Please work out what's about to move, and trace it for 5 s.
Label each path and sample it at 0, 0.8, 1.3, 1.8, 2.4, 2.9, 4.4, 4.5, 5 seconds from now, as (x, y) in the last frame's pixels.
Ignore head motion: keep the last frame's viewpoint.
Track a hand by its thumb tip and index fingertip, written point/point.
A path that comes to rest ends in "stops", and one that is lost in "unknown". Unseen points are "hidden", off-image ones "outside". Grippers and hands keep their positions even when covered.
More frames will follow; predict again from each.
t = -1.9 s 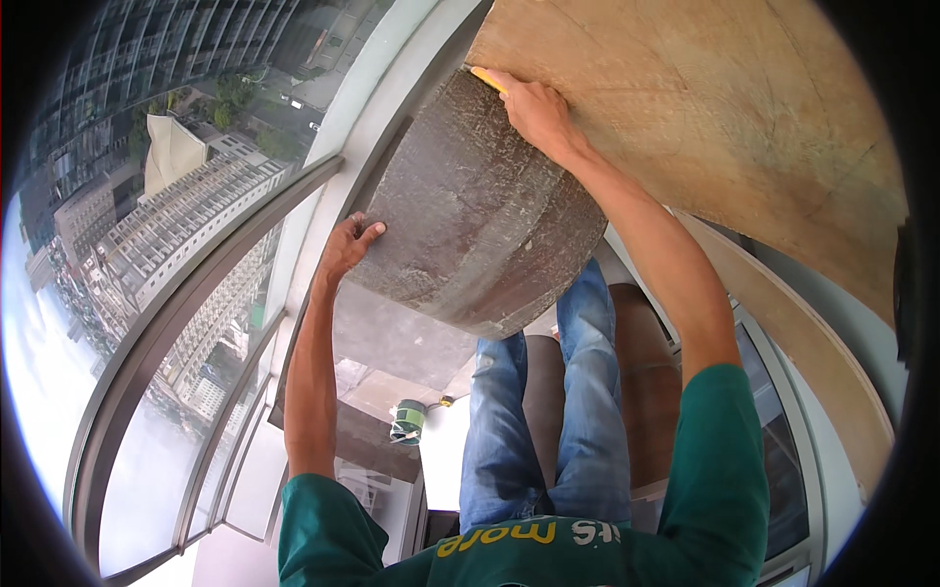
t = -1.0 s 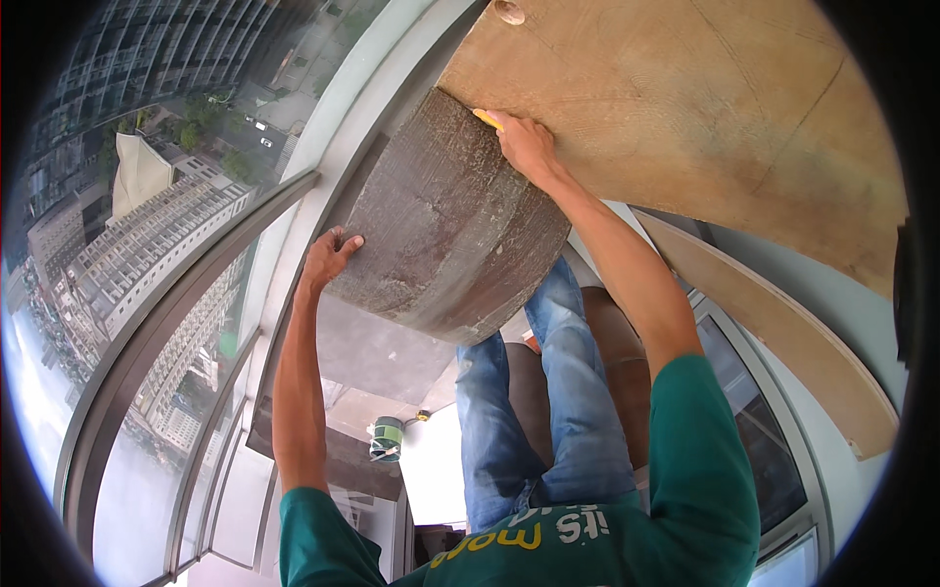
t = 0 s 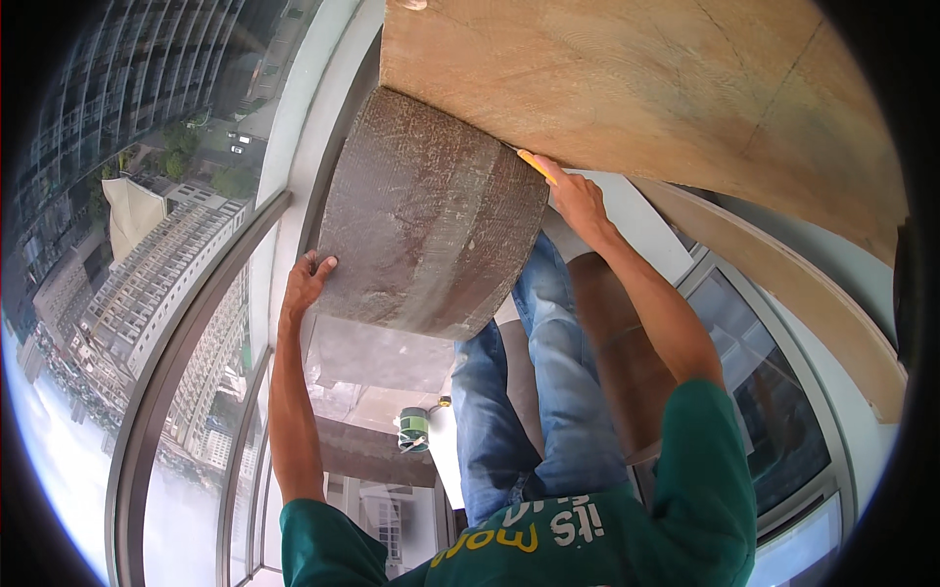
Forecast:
yellow utility knife: (538, 166) (603, 214) (577, 188) (538, 163) (523, 153) (475, 131) (559, 210) (553, 250) (538, 281)
dark brown laminate sheet: (427, 219) (429, 219) (429, 217) (427, 217) (423, 218) (423, 220) (426, 219) (430, 217) (425, 238)
left hand: (332, 260)/(318, 256) (327, 262)/(320, 262) (329, 262)/(324, 261) (330, 264)/(323, 262) (326, 263)/(320, 265) (330, 273)/(325, 275) (329, 275)/(318, 288) (332, 272)/(320, 290) (333, 274)/(314, 304)
right hand: (554, 182)/(541, 157) (613, 224)/(603, 201) (590, 202)/(578, 177) (555, 177)/(542, 154) (541, 166)/(525, 141) (491, 143)/(478, 120) (558, 238)/(556, 235) (552, 270)/(541, 269) (536, 289)/(528, 293)

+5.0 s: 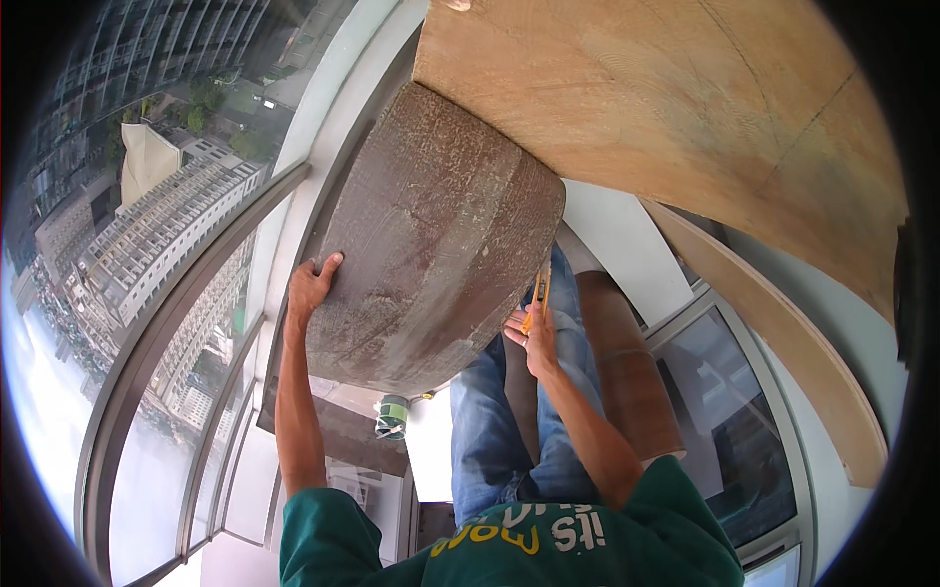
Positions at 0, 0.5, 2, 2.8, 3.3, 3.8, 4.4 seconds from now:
yellow utility knife: (540, 293) (571, 182) (580, 195) (485, 123) (480, 120) (456, 99) (449, 96)
dark brown laminate sheet: (436, 235) (445, 211) stops
left hand: (340, 256)/(317, 283) (340, 251)/(323, 275) (340, 247)/(324, 261) (340, 250)/(322, 262) (346, 250)/(328, 264) stops
right hand: (538, 301)/(528, 304) (582, 199)/(590, 196) (597, 210)/(581, 184) (508, 142)/(487, 112) (503, 136)/(483, 113) (475, 114)/(459, 91) (465, 107)/(454, 86)

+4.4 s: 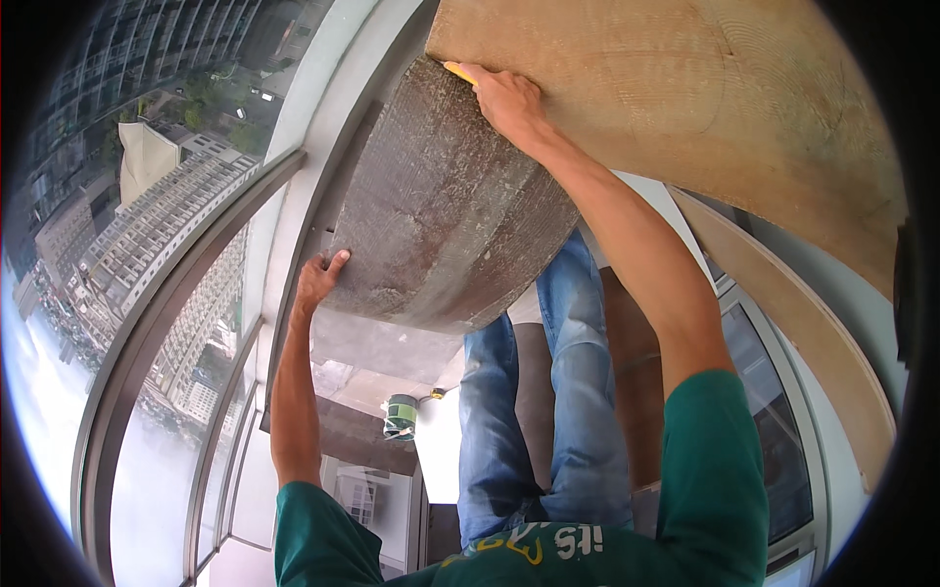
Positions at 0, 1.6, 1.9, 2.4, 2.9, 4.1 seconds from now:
yellow utility knife: (461, 73) (650, 225) (566, 146) (594, 174) (624, 197) (511, 108)
right hand: (481, 86)/(466, 62) (655, 233)/(647, 208) (590, 168)/(578, 136) (617, 197)/(599, 163) (636, 214)/(624, 182) (530, 123)/(516, 99)

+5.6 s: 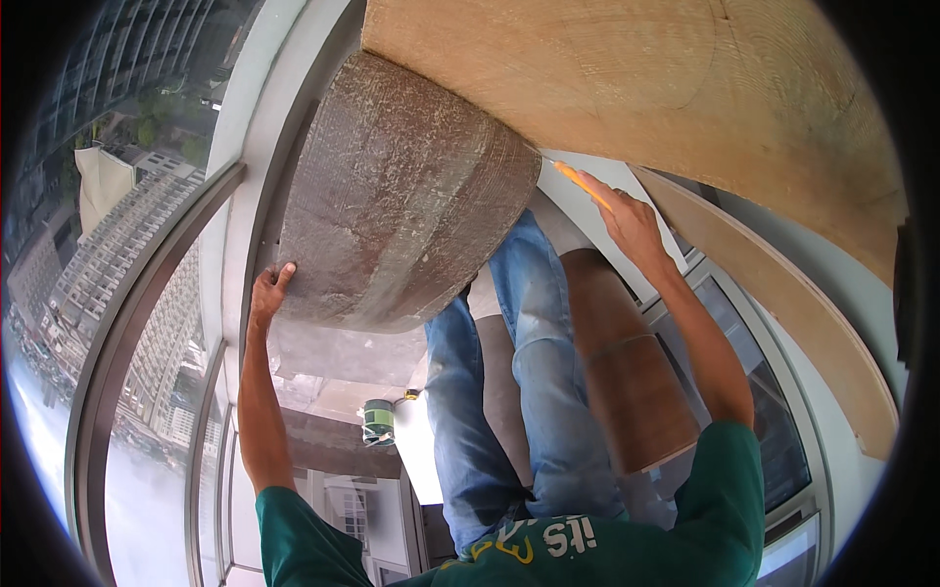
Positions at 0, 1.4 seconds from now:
yellow utility knife: (582, 185) (501, 122)
left hand: (294, 266)/(282, 277) (291, 258)/(269, 259)
right hand: (603, 205)/(588, 172) (525, 144)/(505, 110)

